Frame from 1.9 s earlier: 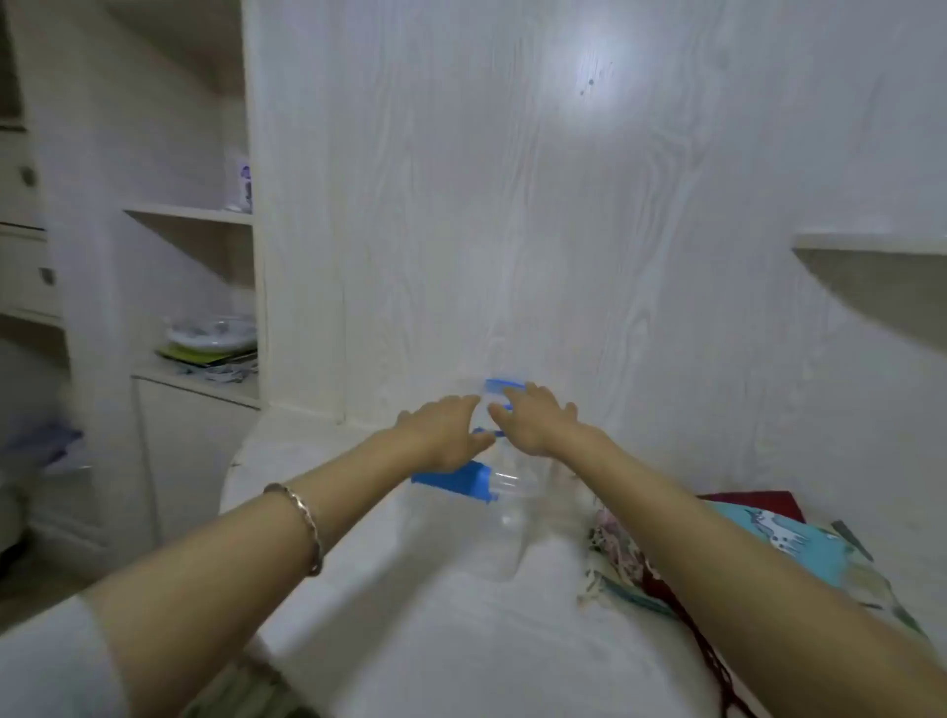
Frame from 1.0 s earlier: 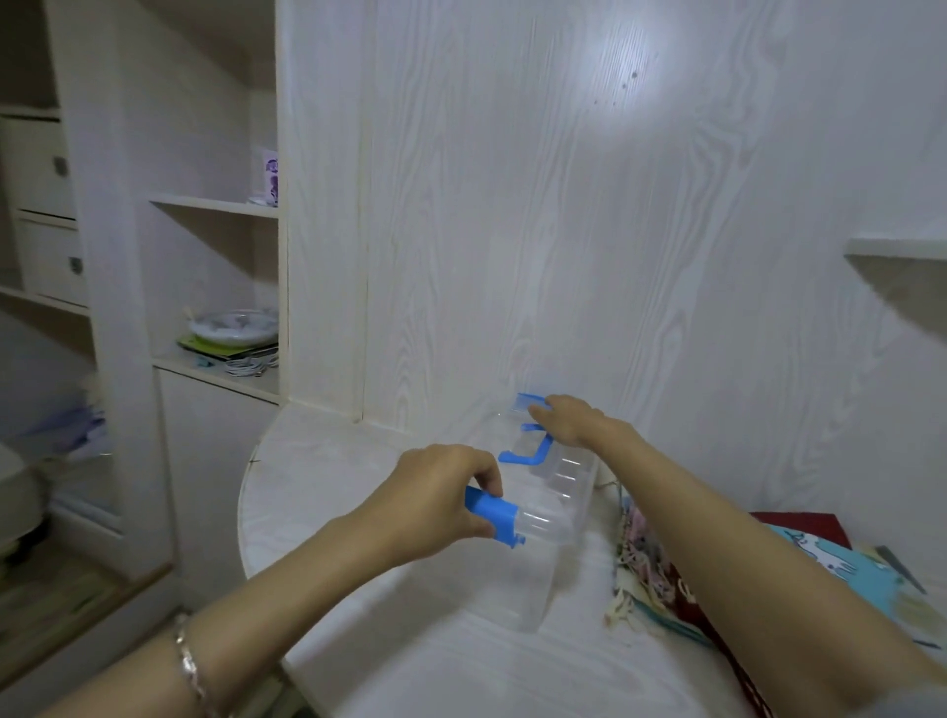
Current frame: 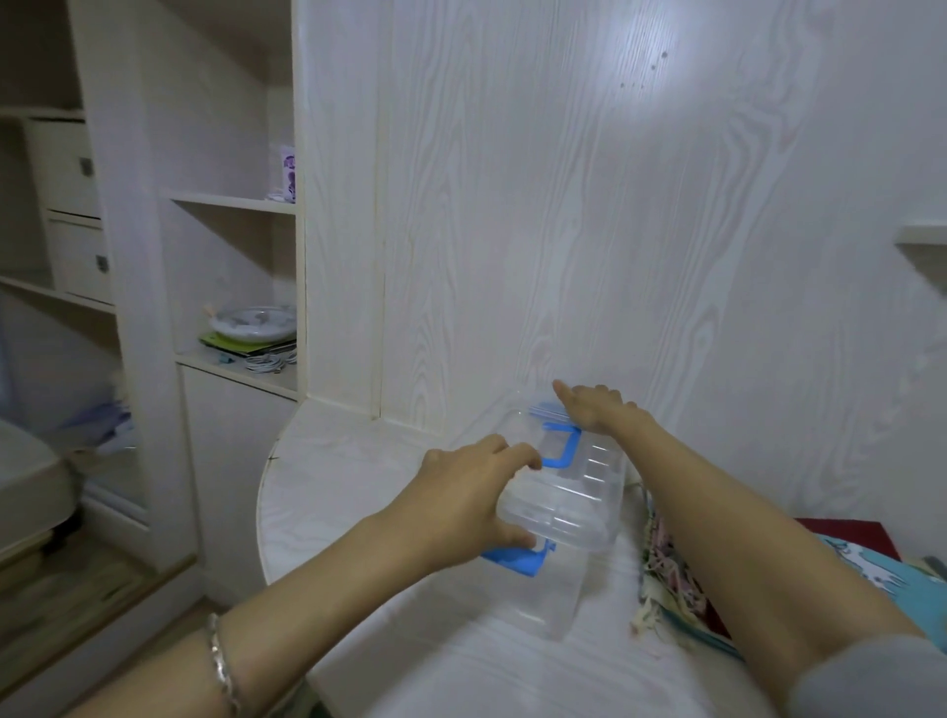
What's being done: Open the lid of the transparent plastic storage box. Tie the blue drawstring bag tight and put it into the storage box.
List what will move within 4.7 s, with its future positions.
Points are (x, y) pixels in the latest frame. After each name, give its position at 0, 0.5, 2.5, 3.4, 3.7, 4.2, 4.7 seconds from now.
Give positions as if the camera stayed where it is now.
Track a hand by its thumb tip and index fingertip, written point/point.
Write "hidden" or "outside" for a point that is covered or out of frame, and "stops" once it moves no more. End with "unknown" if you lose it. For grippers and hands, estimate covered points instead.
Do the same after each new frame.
clear plastic lid with blue handle: (542, 465) (541, 460) (394, 493) (420, 505) stops
blue unicorn drawstring bag: (888, 583) (888, 583) (888, 583) (877, 599) (912, 626) (914, 626) (884, 700)
left hand: (543, 535)/(543, 467) (529, 533)/(538, 479) (374, 451)/(373, 464) (724, 589)/(715, 583) (773, 556)/(770, 577) (738, 468)/(781, 498) (740, 512)/(779, 522)
right hand: (560, 383)/(580, 394) (618, 361)/(617, 381) (641, 403)/(640, 412) (776, 611)/(745, 581) (765, 578)/(756, 568) (929, 492)/(885, 506) (910, 568)/(866, 562)

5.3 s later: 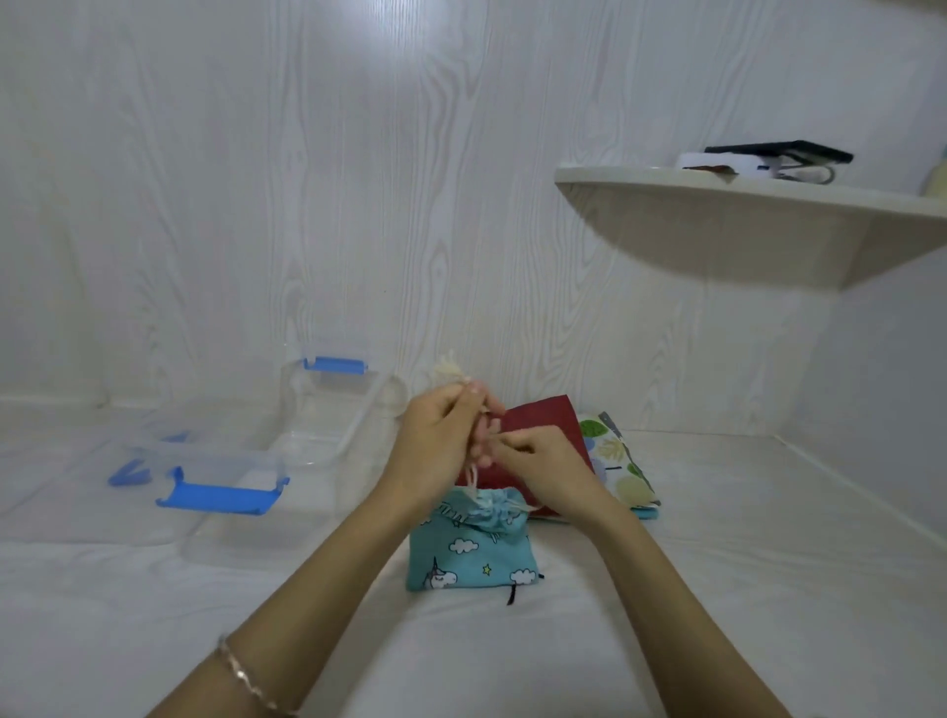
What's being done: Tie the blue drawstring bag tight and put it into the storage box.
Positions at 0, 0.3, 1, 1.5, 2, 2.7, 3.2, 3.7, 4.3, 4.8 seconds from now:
blue unicorn drawstring bag: (475, 542) (465, 541) (467, 545) (481, 550) (495, 533) (489, 561) (485, 572) (481, 571) (478, 552) (481, 540)
left hand: (478, 382)/(501, 417) (488, 373)/(506, 402) (484, 447)/(481, 451) (491, 432)/(485, 439) (448, 399)/(461, 420) (497, 451)/(487, 417) (483, 457)/(485, 469) (489, 460)/(477, 483) (481, 441)/(469, 469) (468, 440)/(471, 455)
right hand: (484, 444)/(485, 476) (452, 459)/(463, 488) (483, 460)/(489, 425) (479, 461)/(474, 443) (543, 408)/(523, 408) (483, 446)/(485, 483) (480, 456)/(493, 448) (482, 463)/(473, 463) (478, 448)/(495, 430) (509, 449)/(501, 450)

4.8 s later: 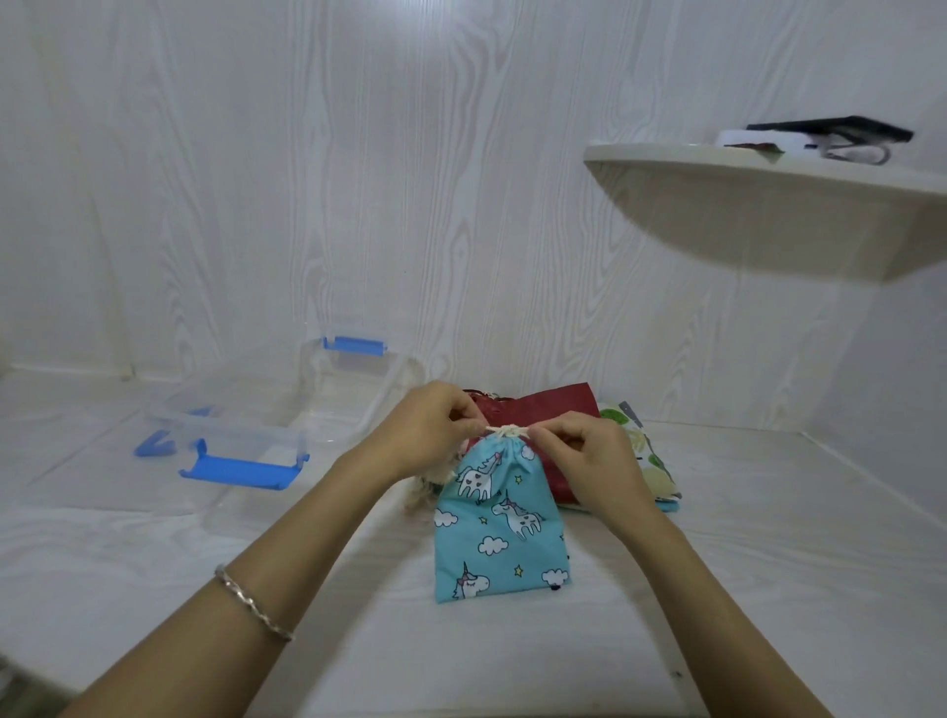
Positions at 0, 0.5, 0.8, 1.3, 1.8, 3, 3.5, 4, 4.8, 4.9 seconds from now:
blue unicorn drawstring bag: (499, 524) (506, 535) (509, 538) (511, 542) (512, 548) (509, 555) (510, 543) (511, 540) (501, 354) (473, 307)
left hand: (488, 423)/(491, 438) (498, 433)/(503, 441) (491, 435)/(498, 434) (495, 433)/(503, 429) (503, 454)/(511, 438) (498, 446)/(503, 447) (500, 427)/(495, 457) (500, 435)/(499, 447) (460, 291)/(532, 362) (436, 238)/(509, 305)
right hand: (529, 433)/(521, 435) (500, 451)/(501, 465) (508, 449)/(507, 459) (499, 452)/(501, 469) (497, 464)/(489, 473) (502, 452)/(493, 465) (499, 432)/(513, 429) (521, 442)/(518, 447) (487, 347)/(482, 321) (472, 319)/(463, 289)

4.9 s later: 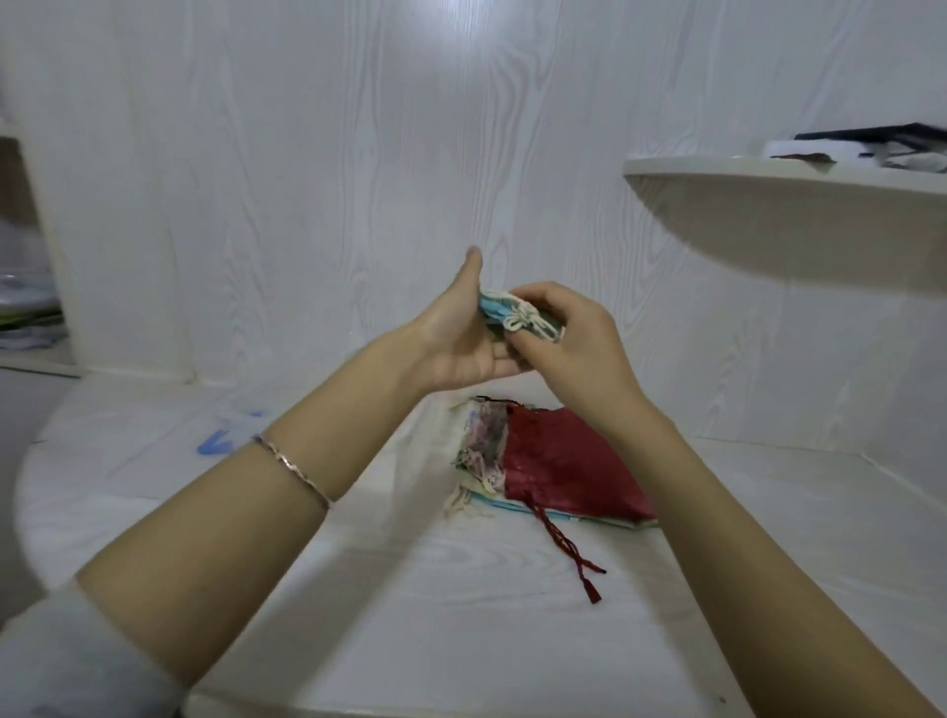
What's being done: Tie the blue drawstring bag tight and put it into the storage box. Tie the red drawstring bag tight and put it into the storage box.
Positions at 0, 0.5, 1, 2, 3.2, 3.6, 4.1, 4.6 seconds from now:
blue unicorn drawstring bag: (515, 320) (371, 359) (359, 480) stops
red satin drawstring bag: (570, 466) (570, 466) (570, 466) (570, 466) (616, 477) (594, 487) (548, 472) (564, 474)
left hand: (479, 253)/(549, 318) (366, 316)/(395, 355) (348, 411)/(320, 416) (490, 375)/(488, 383) (515, 402)/(532, 433) (503, 389)/(512, 420) (462, 373)/(483, 383) (455, 354)/(472, 373)
right hand: (513, 331)/(504, 302) (384, 344)/(377, 334) (345, 421)/(347, 426) (517, 345)/(485, 356) (647, 418)/(624, 404) (644, 423)/(619, 422) (641, 462)/(620, 444) (675, 441)/(665, 451)

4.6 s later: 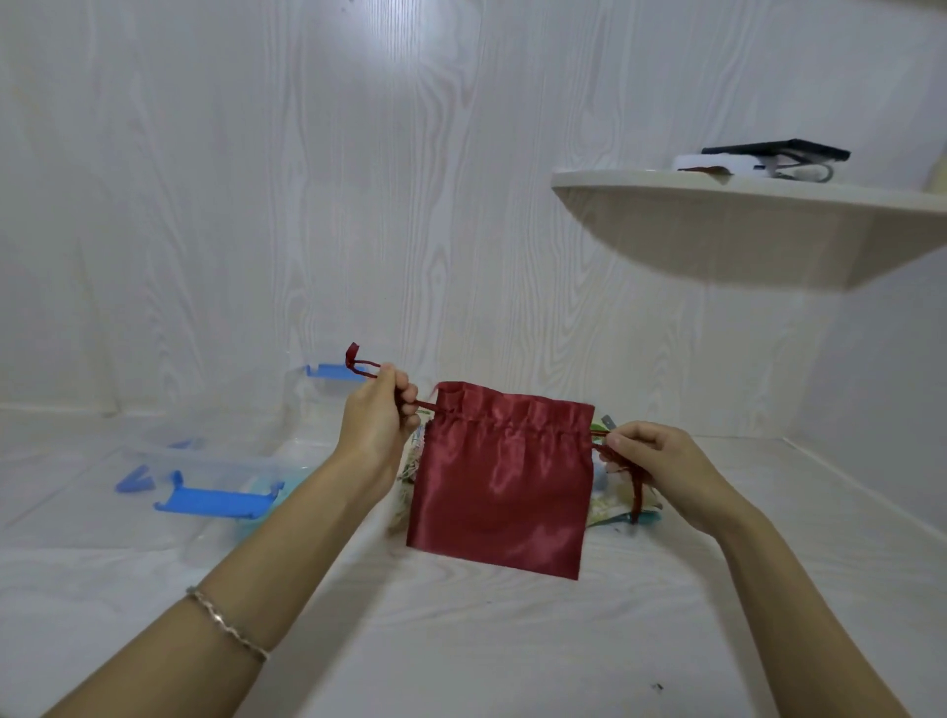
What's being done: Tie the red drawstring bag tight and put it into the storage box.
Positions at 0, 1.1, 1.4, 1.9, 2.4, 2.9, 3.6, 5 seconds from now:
red satin drawstring bag: (505, 481) (485, 554) (483, 567) (475, 579) (471, 583) (473, 586) (476, 591) (483, 590)
left hand: (389, 369)/(405, 387) (370, 351)/(382, 376) (401, 339)/(411, 365) (455, 348)/(461, 373) (521, 381)/(538, 427) (498, 463)/(470, 498) (487, 459)/(464, 489) (473, 465)/(449, 502)
right hand: (609, 440)/(600, 451) (652, 436)/(672, 462) (607, 388)/(590, 385) (523, 441)/(503, 433) (472, 448)/(484, 483) (495, 433)/(486, 464) (481, 499)/(468, 486) (530, 448)/(517, 465)

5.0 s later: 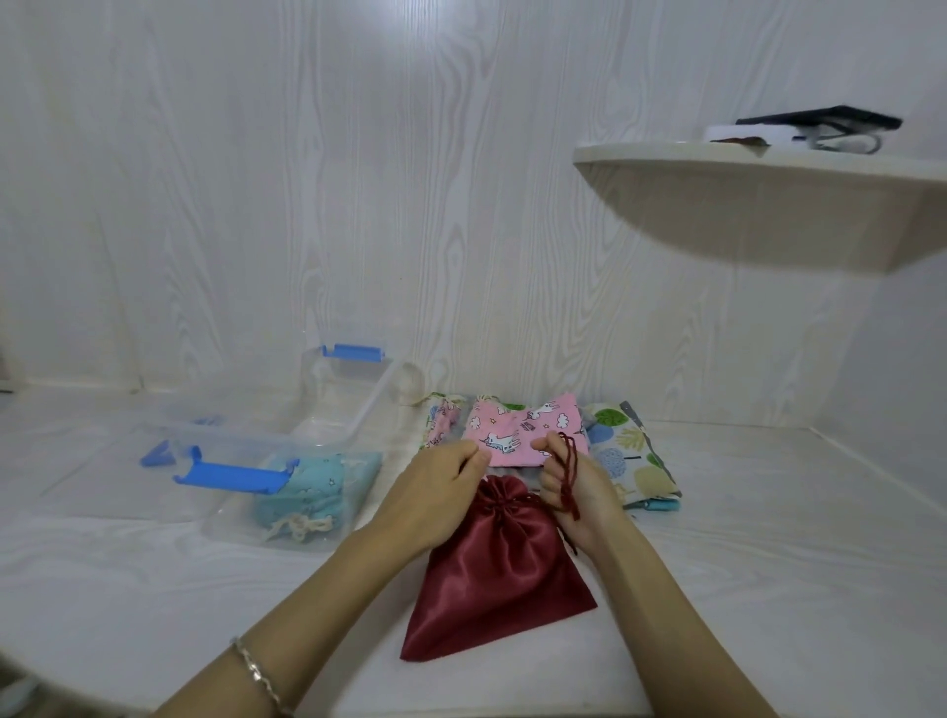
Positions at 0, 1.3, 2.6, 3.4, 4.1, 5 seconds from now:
red satin drawstring bag: (496, 571) (518, 586) (527, 565) (513, 581) (524, 584) (502, 582)
left hand: (487, 446)/(463, 483) (483, 429)/(468, 449) (428, 478)/(438, 464) (508, 469)/(500, 485) (502, 465)/(502, 478) (505, 455)/(504, 471)
right hand: (546, 431)/(533, 448) (503, 463)/(506, 476) (527, 458)/(516, 484) (508, 482)/(505, 468) (516, 475)/(523, 454) (503, 474)/(522, 446)

